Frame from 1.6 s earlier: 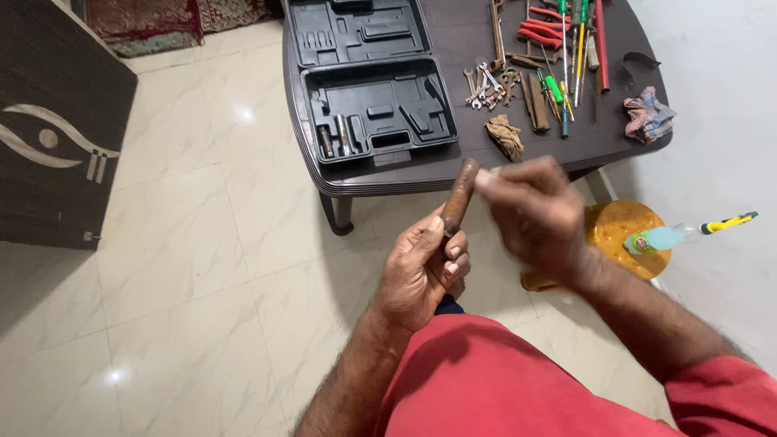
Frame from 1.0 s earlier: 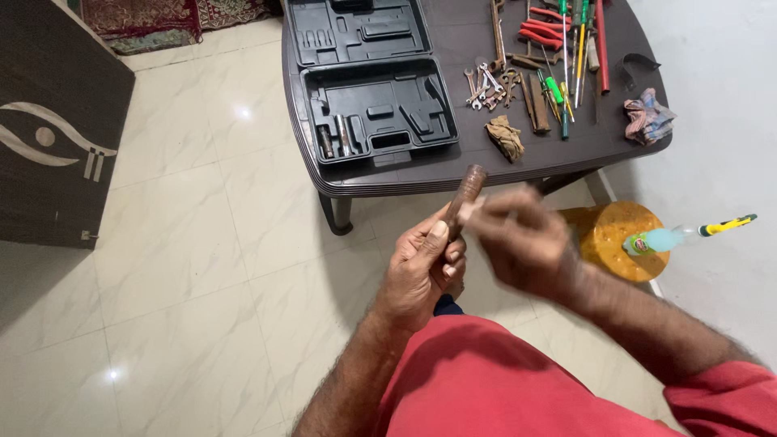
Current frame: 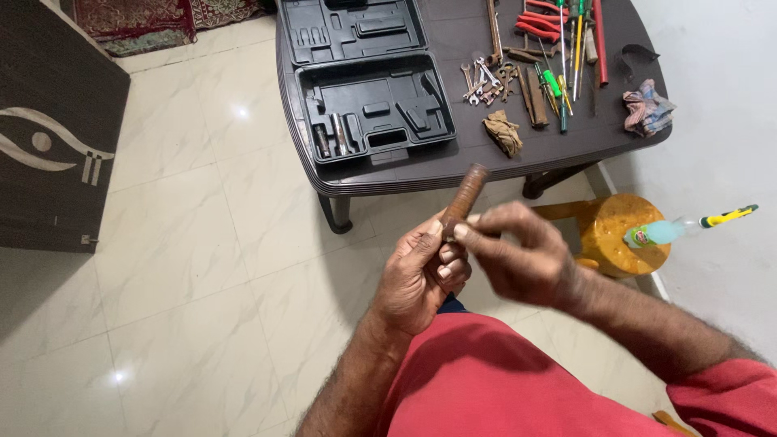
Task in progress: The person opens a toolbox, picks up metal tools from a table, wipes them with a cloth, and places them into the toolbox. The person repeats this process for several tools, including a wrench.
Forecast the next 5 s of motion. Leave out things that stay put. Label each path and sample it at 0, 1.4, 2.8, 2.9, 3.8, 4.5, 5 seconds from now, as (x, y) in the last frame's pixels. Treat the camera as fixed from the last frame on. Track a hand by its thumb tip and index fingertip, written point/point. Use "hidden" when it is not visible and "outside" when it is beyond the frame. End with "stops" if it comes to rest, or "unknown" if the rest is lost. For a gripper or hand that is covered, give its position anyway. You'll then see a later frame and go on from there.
small brown sandpaper piece: (455, 228) (463, 221) (460, 218) (468, 186) (473, 194) (459, 218) (459, 212)
left hand: (434, 218)/(469, 198) (462, 234)/(451, 201) (451, 235)/(445, 203) (448, 234)/(441, 208) (448, 236)/(445, 214) (445, 234)/(444, 213) (450, 238)/(447, 215)
right hand: (474, 225)/(460, 219) (482, 227)/(471, 221) (467, 222)/(459, 209) (475, 211)/(469, 194) (479, 215)/(470, 206) (473, 222)/(463, 210) (473, 220)/(461, 210)

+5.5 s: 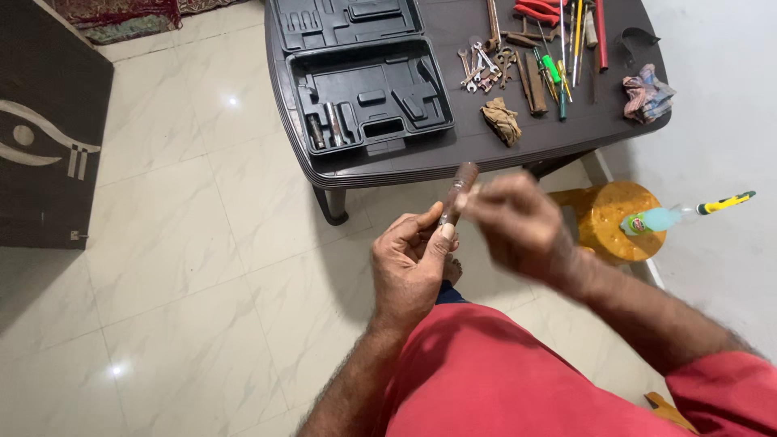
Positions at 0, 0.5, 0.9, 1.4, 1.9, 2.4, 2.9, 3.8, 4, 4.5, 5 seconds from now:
small brown sandpaper piece: (463, 197) (465, 196) (466, 194) (466, 200) (489, 154) (487, 159) (473, 170) (456, 198) (459, 173) (470, 160) (461, 163)
left hand: (447, 227)/(444, 204) (449, 225)/(447, 202) (448, 226)/(444, 204) (449, 224)/(445, 206) (453, 227)/(449, 205) (442, 224)/(450, 205) (439, 219)/(458, 237) (443, 223)/(440, 234) (446, 224)/(440, 232) (436, 221)/(433, 231) (435, 212)/(438, 227)
right hand: (475, 210)/(465, 203) (479, 210)/(467, 200) (480, 203)/(466, 195) (477, 207)/(464, 199) (512, 167)/(499, 156) (498, 174)/(490, 162) (484, 193)/(478, 179) (467, 205)/(455, 196) (475, 191)/(463, 183) (482, 182)/(473, 169) (471, 193)/(464, 169)

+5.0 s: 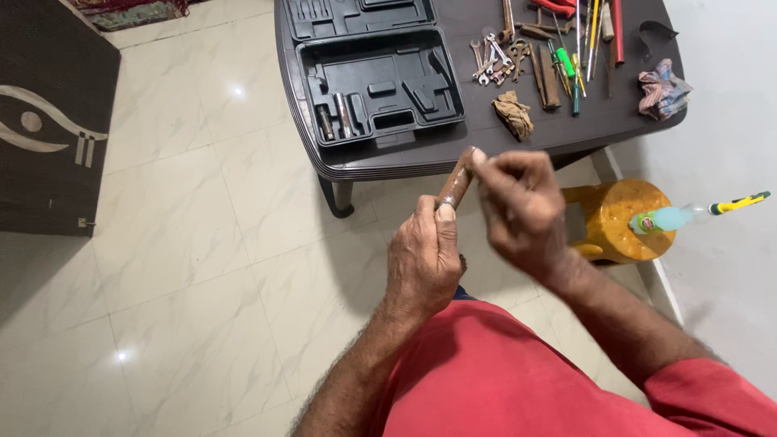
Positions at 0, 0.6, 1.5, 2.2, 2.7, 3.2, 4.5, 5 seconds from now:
rusty metal tube socket: (456, 183) (454, 179) (476, 156) (479, 170) (485, 177) (481, 178) (537, 236) (550, 256)
small brown sandpaper piece: (474, 157) (457, 191) (489, 153) (504, 141) (505, 155) (484, 181) (545, 254) (554, 259)
left hand: (445, 206)/(448, 221) (443, 204)/(451, 223) (446, 183)/(473, 208) (472, 210)/(458, 220) (479, 210)/(459, 214) (476, 210)/(456, 212) (518, 262)/(542, 283) (529, 279)/(555, 299)
right hand: (482, 188)/(476, 163) (475, 200)/(457, 182) (503, 176)/(489, 158) (516, 172)/(505, 156) (518, 178)/(499, 158) (504, 191)/(483, 182) (559, 253)/(552, 254) (566, 258)/(560, 258)

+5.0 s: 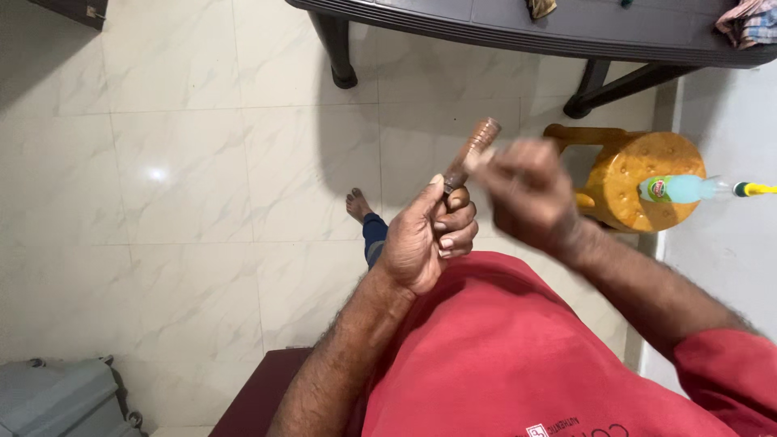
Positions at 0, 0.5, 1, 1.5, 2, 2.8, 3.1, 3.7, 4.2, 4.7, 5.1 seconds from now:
rusty metal tube socket: (470, 155) (465, 154) (468, 150) (468, 139) (477, 131) (478, 138) (476, 135) (476, 120) (477, 118) (490, 123) (486, 122)
small brown sandpaper piece: (472, 160) (476, 148) (480, 133) (483, 105) (496, 90) (494, 105) (488, 130) (505, 100) (518, 71) (516, 69) (509, 68)
left hand: (434, 174)/(450, 205) (430, 174)/(447, 202) (437, 168)/(456, 198) (440, 159)/(458, 190) (469, 163)/(462, 189) (470, 168)/(450, 172) (454, 158)/(453, 179) (438, 143)/(453, 176) (440, 145)/(449, 177) (450, 143)/(479, 168) (463, 146)/(465, 165)
right hand: (492, 167)/(474, 160) (488, 164)/(470, 158) (498, 152)/(477, 145) (503, 130)/(488, 116) (513, 117)/(499, 101) (513, 128)/(489, 121) (508, 136)/(486, 127) (512, 125)/(498, 108) (527, 99)/(529, 81) (531, 85)/(522, 71) (529, 84)/(525, 70)

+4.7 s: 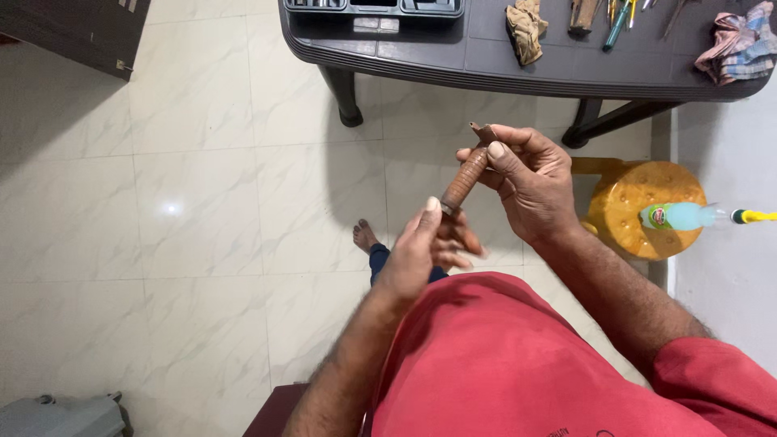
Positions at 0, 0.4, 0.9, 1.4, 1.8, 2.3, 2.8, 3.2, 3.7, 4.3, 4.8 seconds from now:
rusty metal tube socket: (464, 181) (460, 180) (453, 179) (449, 172) (450, 165) (449, 165) (449, 164) (446, 161) (448, 165) (450, 158) (449, 158)
small brown sandpaper piece: (483, 132) (477, 133) (465, 150) (462, 144) (453, 176) (452, 172) (453, 170) (468, 129) (467, 130) (450, 173) (452, 169)
left hand: (428, 201)/(458, 220) (440, 203)/(446, 216) (445, 201)/(443, 210) (443, 197)/(439, 206) (439, 193)/(433, 200) (439, 192)/(435, 201) (435, 188)/(434, 197) (428, 188)/(448, 207) (436, 190)/(445, 211) (433, 190)/(442, 203) (434, 189)/(440, 203)
right hand: (498, 147)/(489, 134) (496, 146)/(491, 134) (464, 176)/(460, 163) (465, 169)/(452, 153) (462, 186)/(454, 173) (464, 183)/(452, 170) (461, 180)/(450, 165) (475, 157)/(465, 139) (473, 155)/(463, 141) (457, 177)/(445, 169) (462, 179)/(452, 169)

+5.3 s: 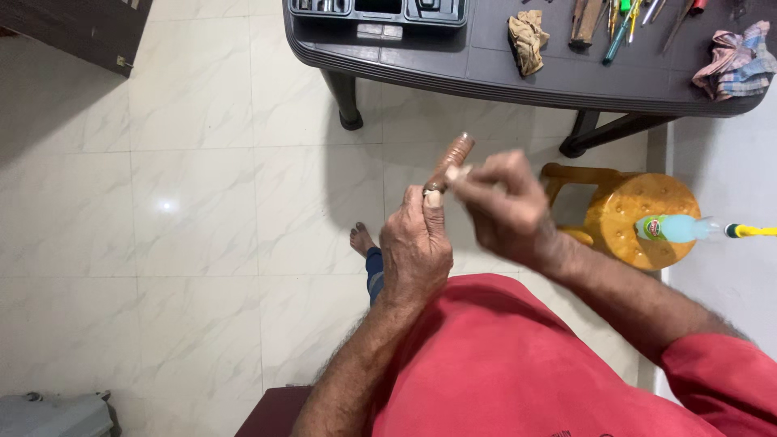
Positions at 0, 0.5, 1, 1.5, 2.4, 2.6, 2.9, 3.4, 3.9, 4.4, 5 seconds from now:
rusty metal tube socket: (449, 163) (453, 163) (461, 155) (463, 151) (366, 88) (366, 86) (384, 72) (445, 58) (473, 48) (455, 38) (383, 76)
small brown sandpaper piece: (453, 172) (462, 163) (459, 176) (461, 173) outside outside outside (677, 80) (664, 71) stops
crumpled tan cloth: (527, 41) (527, 41) (527, 41) (527, 41) (527, 41) (527, 41) (527, 41) (527, 41) (527, 41) (534, 32) (387, 62)
left hand: (434, 193)/(438, 206) (421, 183)/(444, 211) (419, 184)/(437, 214) (424, 181)/(439, 211) (343, 113)/(355, 151) (341, 109)/(353, 145) (353, 94)/(356, 135) (424, 66)/(411, 107) (455, 54)/(439, 92) (436, 47)/(421, 88) (384, 86)/(375, 108)
right hand: (458, 180)/(450, 168) (464, 173)/(457, 164) (467, 185)/(460, 183) (467, 178)/(461, 178) (390, 83)/(373, 59) (383, 83)/(369, 62) (440, 66)/(423, 37) (672, 107)/(678, 100) (533, 102)/(547, 69) (539, 49)/(541, 22) (375, 28)/(396, 57)

